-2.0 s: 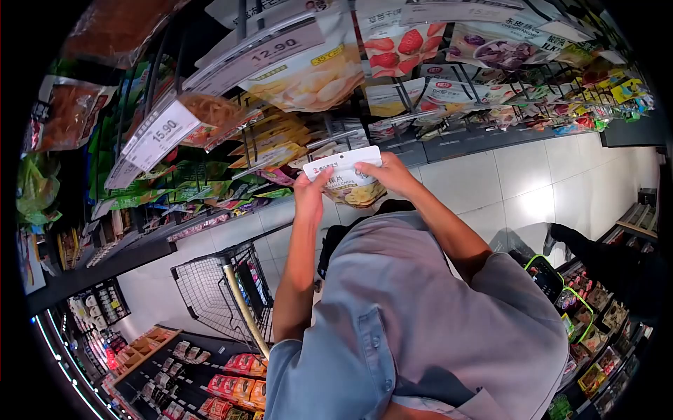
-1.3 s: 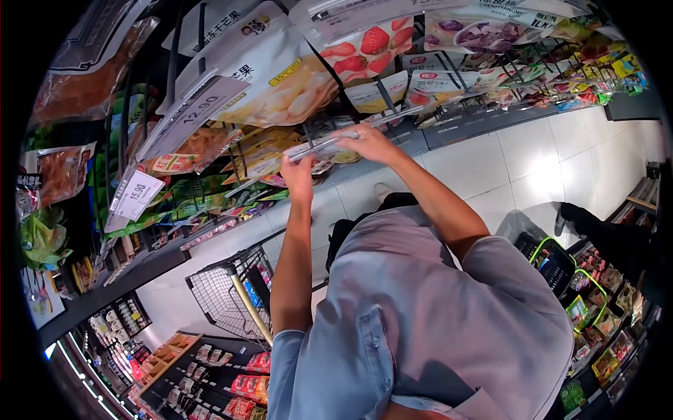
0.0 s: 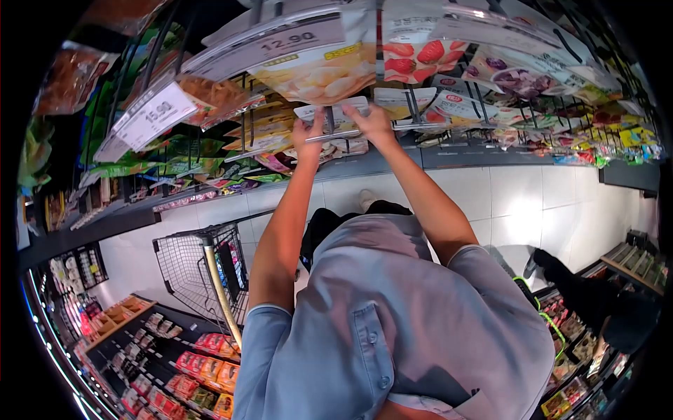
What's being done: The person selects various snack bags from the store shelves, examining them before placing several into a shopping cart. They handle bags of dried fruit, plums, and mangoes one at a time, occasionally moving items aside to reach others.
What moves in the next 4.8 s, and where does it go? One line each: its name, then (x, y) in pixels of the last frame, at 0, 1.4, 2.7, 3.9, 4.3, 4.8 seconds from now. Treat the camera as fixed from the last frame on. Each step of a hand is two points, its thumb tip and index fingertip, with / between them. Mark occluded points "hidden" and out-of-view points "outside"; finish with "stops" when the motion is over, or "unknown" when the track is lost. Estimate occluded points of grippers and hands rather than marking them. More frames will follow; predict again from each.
small white dried fruit slice pouch: (336, 118) hidden hidden (305, 124) stops
pink plum snack bag: hidden (193, 273) (190, 255) (209, 248) (210, 222) (219, 188)
left hand: (320, 109)/(316, 113) (183, 274)/(186, 272) (187, 262)/(191, 262) (195, 251)/(196, 238) (194, 222)/(192, 211) (200, 175)/(203, 179)
right hand: (342, 108)/(356, 110) (193, 286)/(187, 277) (189, 283)/(186, 266) (209, 251)/(212, 239) (209, 220)/(213, 210) (215, 180)/(219, 176)

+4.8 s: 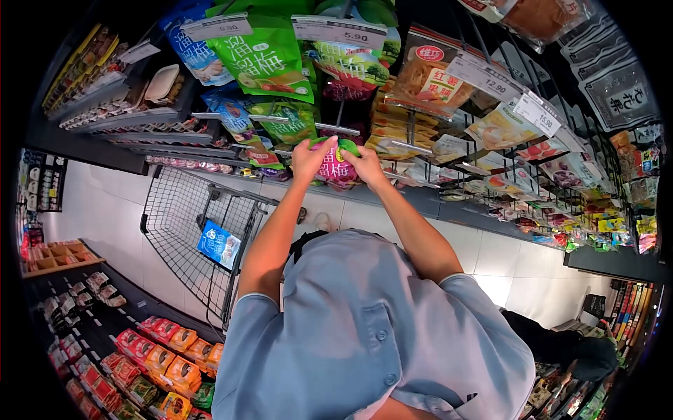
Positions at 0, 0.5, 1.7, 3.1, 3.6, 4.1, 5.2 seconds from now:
pink plum snack bag: (336, 162) (337, 152) (340, 139) (338, 122) stops
blue plum snack bag: (220, 245) (220, 245) (220, 245) (220, 245) (227, 245) (221, 235) (283, 220)
left hand: (333, 138)/(320, 144) (330, 132)/(319, 131) (338, 113)/(320, 121) (215, 260)/(213, 261) (239, 255)/(235, 260) (231, 244)/(229, 246) (288, 264)/(277, 242)
right hand: (342, 152)/(342, 151) (344, 139)/(348, 141) (349, 146)/(360, 139) (242, 265)/(238, 257) (250, 256)/(242, 250) (252, 253)/(244, 246) (312, 249)/(307, 236)

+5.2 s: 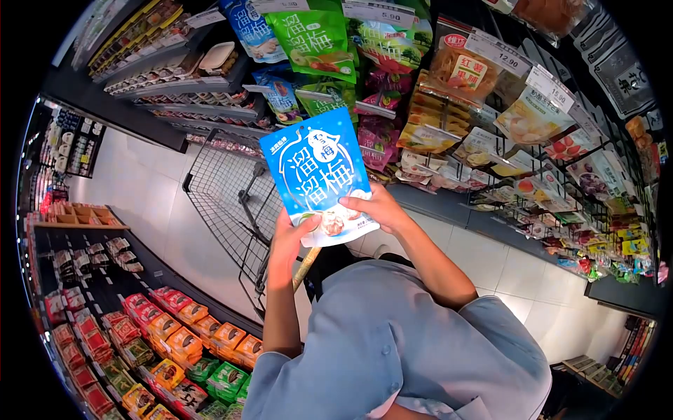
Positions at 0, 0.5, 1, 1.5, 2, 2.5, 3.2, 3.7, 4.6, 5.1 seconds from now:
blue plum snack bag: (319, 176) (306, 148) (239, 143) (245, 85) (247, 50) (242, 52) (244, 48) (250, 41) stops
wire shopping cart: (242, 210) (242, 210) (242, 210) (242, 210) (242, 210) (242, 210) (242, 210) (242, 210) (236, 197) (267, 211)
left hand: (317, 216)/(309, 197) (299, 167)/(294, 149) (259, 123)/(265, 120) (221, 60)/(213, 64) (226, 25)/(214, 37) (218, 27)/(214, 34) (215, 24)/(229, 22) (221, 27)/(220, 31) (298, 224)/(290, 230) (338, 246)/(329, 251)
right hand: (342, 201)/(339, 192) (318, 159)/(317, 157) (255, 185)/(242, 144) (249, 77)/(254, 82) (242, 42)/(248, 50) (235, 41)/(243, 49) (239, 39)/(247, 48) (264, 82)/(274, 79) (287, 198)/(297, 197) (328, 221)/(337, 219)

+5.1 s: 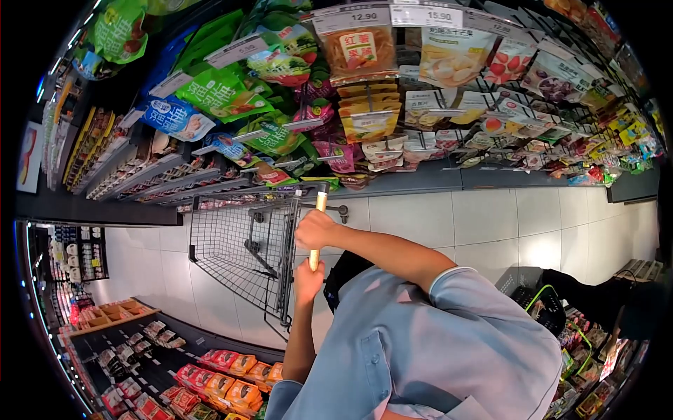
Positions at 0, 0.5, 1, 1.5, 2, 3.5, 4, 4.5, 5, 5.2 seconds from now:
wire shopping cart: (254, 252) (263, 242) (281, 238) (322, 236) (355, 235) stops
white and yellow dried mango bag: (454, 56) (454, 56) (454, 56) (454, 56) (454, 56) (495, 90) (410, 194) (342, 249) stops
left hand: (322, 261)/(316, 267) (351, 245)/(345, 254) (375, 241)/(370, 247) (425, 238)/(417, 234) (467, 237)/(452, 233) (495, 110)/(480, 99) (430, 209)/(411, 205) (352, 250)/(347, 254) (353, 256)/(352, 261) (358, 247)/(361, 250)
right hand: (302, 241)/(311, 236) (323, 224)/(333, 220) (350, 222)/(360, 217) (408, 220)/(418, 216) (453, 216)/(459, 212) (517, 111)/(505, 108) (446, 184)/(439, 183) (429, 213)/(421, 204) stops

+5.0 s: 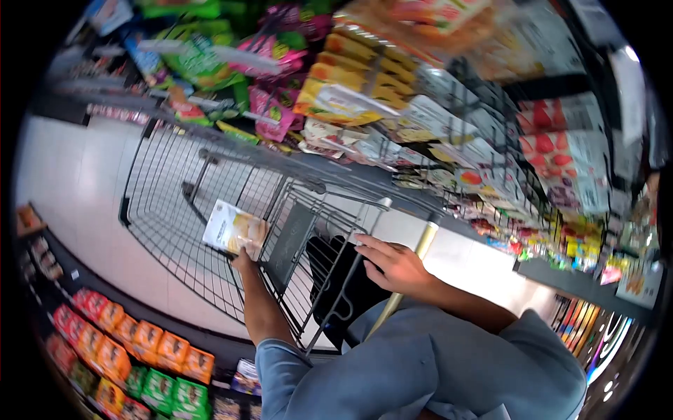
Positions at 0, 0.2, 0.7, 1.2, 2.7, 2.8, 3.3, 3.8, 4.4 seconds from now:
white and yellow dried mango bag: (236, 230) (235, 229) (244, 242) stops
cream Milkplum bag: (578, 203) (578, 203) (578, 203) (578, 203) (575, 260) (561, 262) (460, 297) (267, 244) (254, 201)
left hand: (243, 244)/(240, 247) (252, 237)/(254, 241) (337, 221)/(334, 218) (525, 251)/(519, 248) (564, 293)/(563, 279) (555, 292)/(551, 275) (467, 320)/(444, 310) (285, 256)/(268, 252) (272, 214)/(264, 209)
right hand: (369, 263)/(363, 250) (371, 265)/(365, 250) (396, 281)/(394, 274) (506, 252)/(503, 246) (565, 274)/(558, 257) (553, 273)/(547, 260) (477, 302)/(466, 286) (391, 289)/(388, 269) (393, 276)/(387, 263)

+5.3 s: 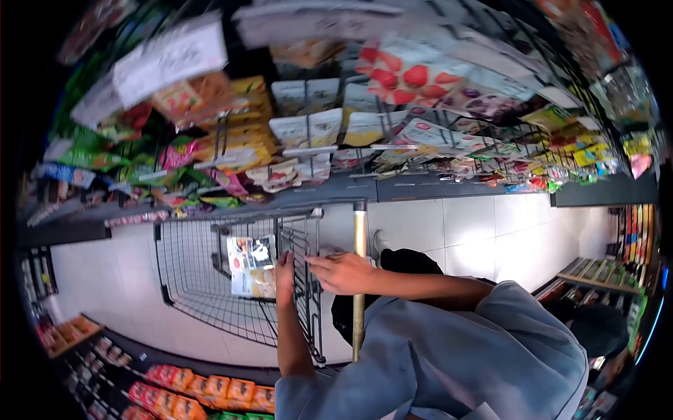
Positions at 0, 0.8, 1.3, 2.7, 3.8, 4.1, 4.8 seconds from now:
wire shopping cart: (250, 273) (264, 278) (276, 285) stops
green raisin bag: hidden (491, 146) (491, 146) (491, 205) (271, 286) (263, 269) (255, 248)
left hand: (289, 253)/(290, 251) (358, 231)/(336, 231) (491, 183)/(482, 165) (491, 231)/(483, 225) (287, 295)/(277, 297) (276, 271)/(271, 279) (284, 261)/(284, 260)
right hand: (325, 281)/(318, 269) (428, 259)/(421, 249) (502, 176)/(502, 170) (497, 227)/(490, 219) (352, 288)/(341, 273) (346, 285)/(334, 273) (322, 289)/(309, 278)

